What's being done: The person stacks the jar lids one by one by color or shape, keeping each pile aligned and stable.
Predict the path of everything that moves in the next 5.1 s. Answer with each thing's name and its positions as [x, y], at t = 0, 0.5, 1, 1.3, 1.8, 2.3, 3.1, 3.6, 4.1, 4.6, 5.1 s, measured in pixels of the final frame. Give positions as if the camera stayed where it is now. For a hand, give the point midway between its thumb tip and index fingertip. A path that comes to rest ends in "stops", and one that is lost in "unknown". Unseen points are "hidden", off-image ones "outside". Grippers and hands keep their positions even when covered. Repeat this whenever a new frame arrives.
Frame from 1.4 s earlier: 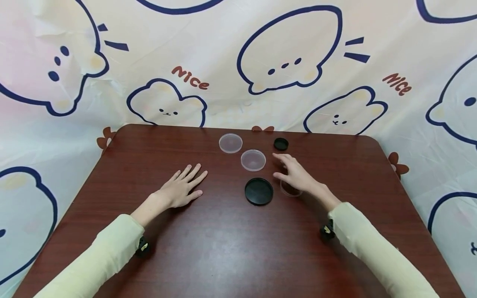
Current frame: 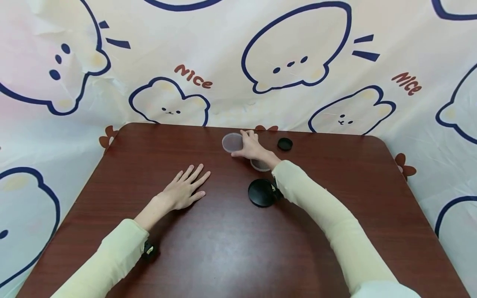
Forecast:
frosted translucent plastic lid: [233, 142] [235, 142] [250, 149] [261, 157] stops
clear transparent plastic lid: [296, 187] [296, 187] [296, 187] [296, 187] [296, 187] [296, 187] [297, 186] [295, 183] [276, 158] [263, 157] [263, 159]
right hand: [232, 143] [231, 142] [247, 148] [257, 156] [259, 157] [259, 155] [295, 182] [294, 181] [271, 159] [261, 156] [260, 156]

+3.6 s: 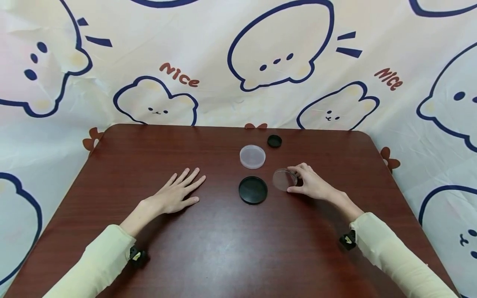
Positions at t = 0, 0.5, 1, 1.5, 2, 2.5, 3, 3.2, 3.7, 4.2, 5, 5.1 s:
clear transparent plastic lid: [285, 180] [265, 156] [252, 155] stops
small black lid: [274, 142] [274, 142] [274, 142] [274, 142] [274, 142] [275, 143] [275, 142] [274, 142] [271, 157] [257, 184] [253, 190] [253, 190]
right hand: [283, 177] [260, 157] [250, 154] [250, 154] [256, 149] [271, 140] [269, 141] [269, 141] [265, 155] [250, 183] [247, 190] [247, 190]

